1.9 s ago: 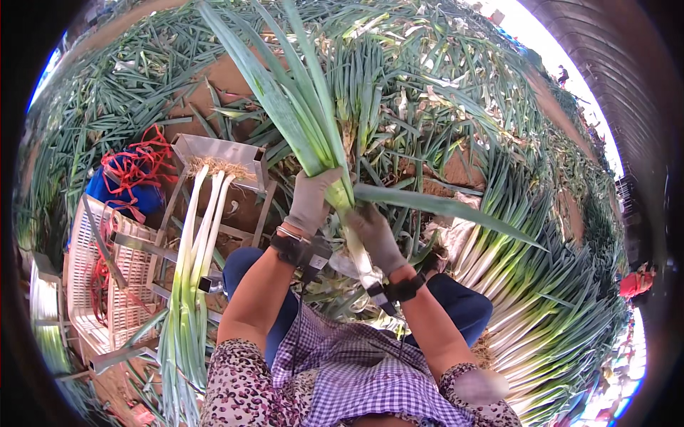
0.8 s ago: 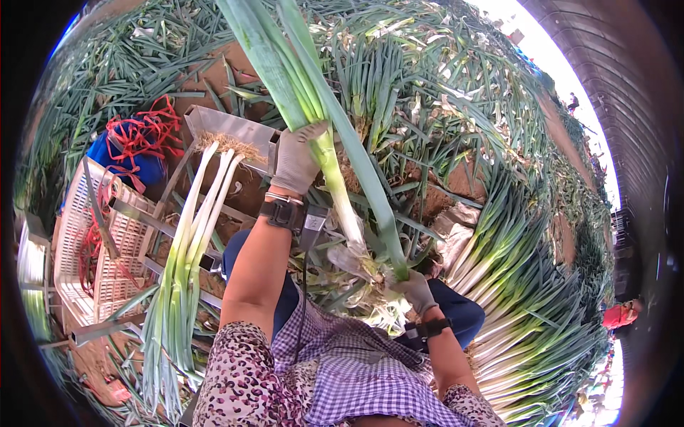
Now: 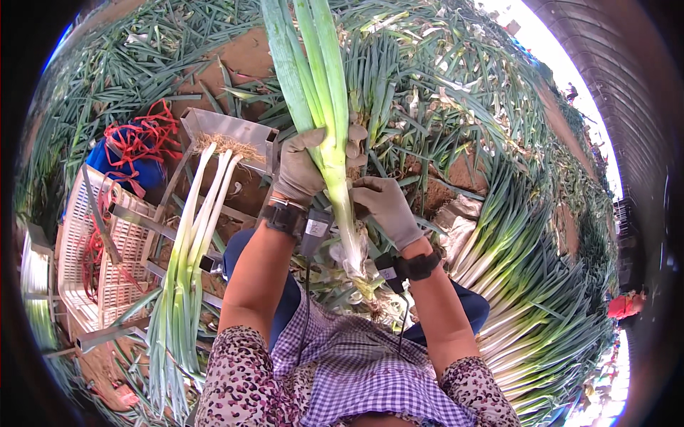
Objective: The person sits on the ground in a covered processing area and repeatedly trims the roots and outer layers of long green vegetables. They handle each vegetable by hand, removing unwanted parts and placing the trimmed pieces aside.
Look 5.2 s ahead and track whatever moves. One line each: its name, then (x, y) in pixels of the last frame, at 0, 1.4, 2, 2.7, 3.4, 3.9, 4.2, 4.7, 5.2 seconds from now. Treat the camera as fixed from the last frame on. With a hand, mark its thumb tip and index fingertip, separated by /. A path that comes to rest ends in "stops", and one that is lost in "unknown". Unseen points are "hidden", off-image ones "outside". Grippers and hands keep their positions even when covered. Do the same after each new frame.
long green onion: (331, 160) (314, 129) (296, 118) (271, 123) (310, 117) (303, 126) (309, 128) (319, 129) (335, 133)
left hand: (318, 132)/(352, 116) (312, 108)/(334, 110) (311, 104)/(318, 105) (276, 98)/(275, 100) (319, 118)/(324, 119) (301, 111)/(300, 114) (303, 113)/(302, 118) (311, 110)/(311, 117) (332, 119)/(332, 125)
right hand: (351, 195)/(349, 196) (342, 233)/(339, 244) (377, 252)/(377, 257) (432, 296)/(432, 298) (369, 201)/(379, 192) (446, 204)/(457, 205) (500, 214)/(507, 215) (423, 214)/(437, 194) (427, 228)/(435, 216)

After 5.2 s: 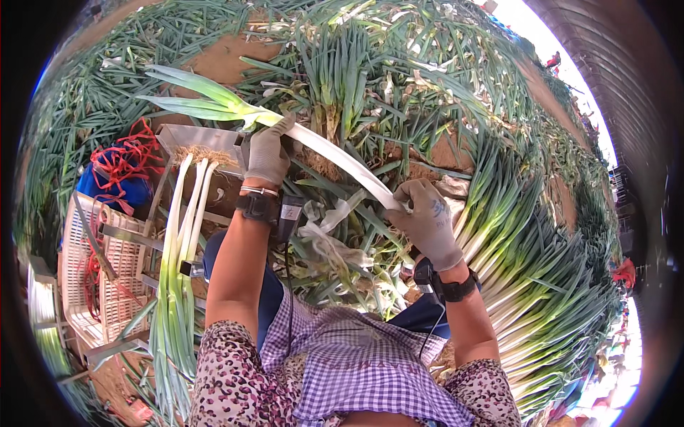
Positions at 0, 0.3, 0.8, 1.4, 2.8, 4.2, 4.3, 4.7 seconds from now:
long green onion: (291, 128) (294, 131) (288, 126) (307, 130) (314, 162) (285, 143) (275, 137) (224, 133)
left hand: (289, 115)/(291, 121) (298, 116)/(298, 122) (297, 113)/(295, 120) (296, 120)/(312, 125) (293, 144)/(302, 146) (282, 128)/(284, 127) (264, 121)/(266, 122) (194, 130)/(204, 127)
right hand: (394, 210)/(401, 196) (390, 220)/(394, 212) (399, 286)/(397, 279) (433, 204)/(438, 188) (414, 243)/(421, 229) (326, 151)/(339, 143) (392, 151)/(402, 147) (469, 209)/(470, 196)

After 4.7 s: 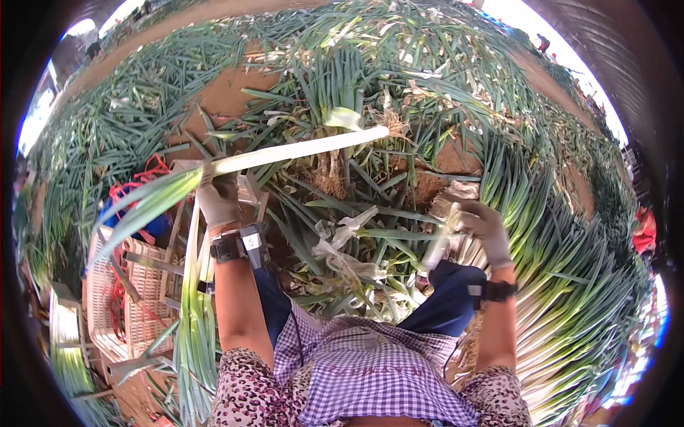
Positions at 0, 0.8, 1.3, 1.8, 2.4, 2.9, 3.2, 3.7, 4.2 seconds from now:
long green onion: (230, 164) (241, 188) (239, 191) (239, 191) (236, 193) (238, 194) (237, 194) (234, 196) (240, 190)
left hand: (202, 163)/(211, 160) (231, 192)/(221, 169) (227, 195)/(221, 174) (222, 195)/(213, 178) (226, 194)/(219, 178) (229, 193)/(221, 179) (227, 193)/(222, 181) (222, 198)/(216, 184) (211, 188)/(215, 180)
right hand: (469, 210)/(470, 198) (335, 193)/(338, 179) (317, 190)/(323, 183) (346, 176)/(352, 166) (300, 196)/(303, 184) (300, 194)/(303, 188) (294, 192)/(302, 185) (395, 153)/(391, 165) (387, 168)/(381, 164)

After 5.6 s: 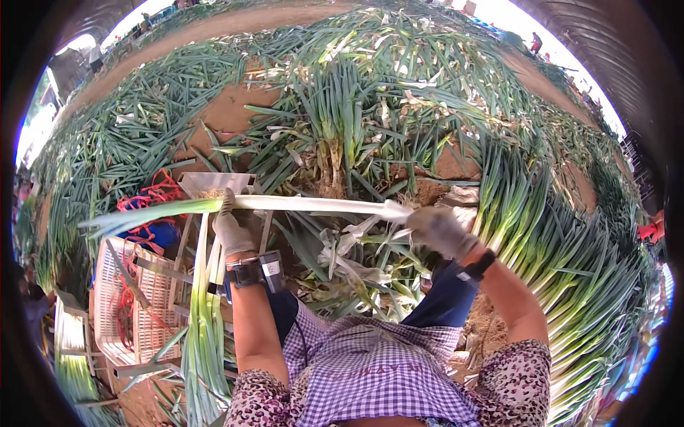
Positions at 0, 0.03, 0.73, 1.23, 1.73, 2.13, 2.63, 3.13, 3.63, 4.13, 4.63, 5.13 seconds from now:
long green onion: (246, 202) (248, 200) (261, 187) (264, 189) (298, 206) (373, 187) (519, 213) (500, 235) hidden hidden hidden hidden
long green onion: hidden hidden hidden hidden hidden hidden hidden hidden (339, 143) (323, 149) (324, 184) (315, 183)
left hand: (231, 187)/(234, 186) (229, 187)/(232, 186) (236, 185)/(243, 176) (228, 187)/(235, 181) (267, 201)/(272, 192) (350, 163)/(352, 154) (456, 204)/(451, 200) (347, 211)/(343, 208) (345, 207)/(347, 200) (338, 205)/(341, 196) (325, 183)/(332, 187) (302, 170)/(309, 167)
right hand: (406, 235)/(407, 226) (426, 225)/(428, 216) (319, 183)/(323, 167) (419, 182)/(433, 161) (502, 190)/(501, 190) (479, 246)/(486, 225) (478, 286)/(487, 279) (478, 280)/(484, 275) (351, 191)/(349, 183) (348, 219)/(340, 220) (376, 267)/(371, 261) (327, 204)/(323, 199)

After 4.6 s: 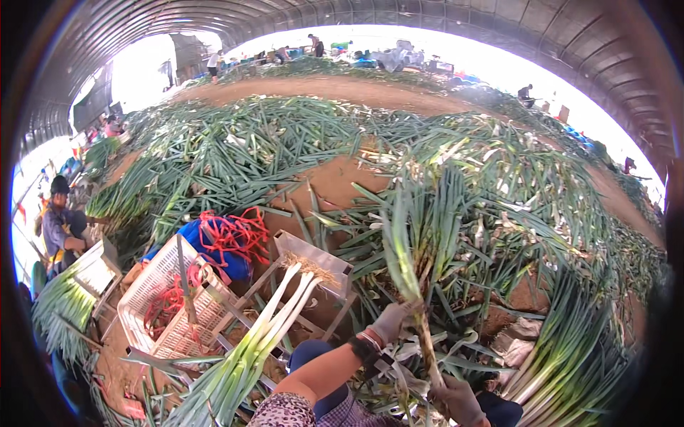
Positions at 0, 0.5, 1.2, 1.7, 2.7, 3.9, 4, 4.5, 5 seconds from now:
long green onion: (415, 301) (409, 299) (400, 290) (404, 279) (372, 268) (382, 282) (385, 281) (382, 287) (368, 288)
left hand: (415, 300)/(420, 304) (403, 285)/(409, 283) (392, 278)/(399, 277) (395, 274)/(404, 267) (371, 264)/(372, 257) (381, 274)/(385, 269) (382, 273)/(384, 268) (390, 289)/(392, 284) (371, 277)/(373, 274)
right hand: (432, 387)/(429, 379) (412, 321)/(409, 314) (417, 344)/(433, 320) (408, 318)/(411, 299) (430, 410)/(438, 403) (400, 329)/(393, 309) (396, 341)/(388, 325) (416, 298)/(417, 293) (442, 313)/(446, 300)

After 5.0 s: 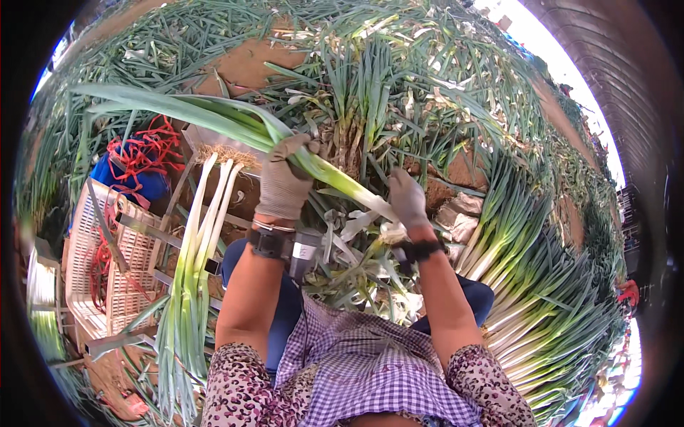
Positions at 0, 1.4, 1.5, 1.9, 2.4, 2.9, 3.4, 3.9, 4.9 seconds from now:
long green onion: (297, 156) (274, 105) (272, 115) (243, 126) (276, 134) (254, 129) (231, 131) (503, 159) (504, 237)
left hand: (299, 140)/(301, 137) (267, 111)/(274, 107) (263, 114)/(269, 109) (241, 120)/(243, 116) (261, 116)/(258, 113) (234, 106)/(238, 105) (226, 124)/(223, 117) (527, 162)/(527, 148) (527, 306)/(536, 293)
right hand: (386, 179)/(387, 166) (367, 212)/(360, 215) (367, 207)/(360, 211) (417, 229)/(417, 233) (445, 201)/(429, 204) (478, 261)/(467, 275) (443, 236)/(452, 211) (498, 291)/(497, 281) (494, 248)/(495, 243)

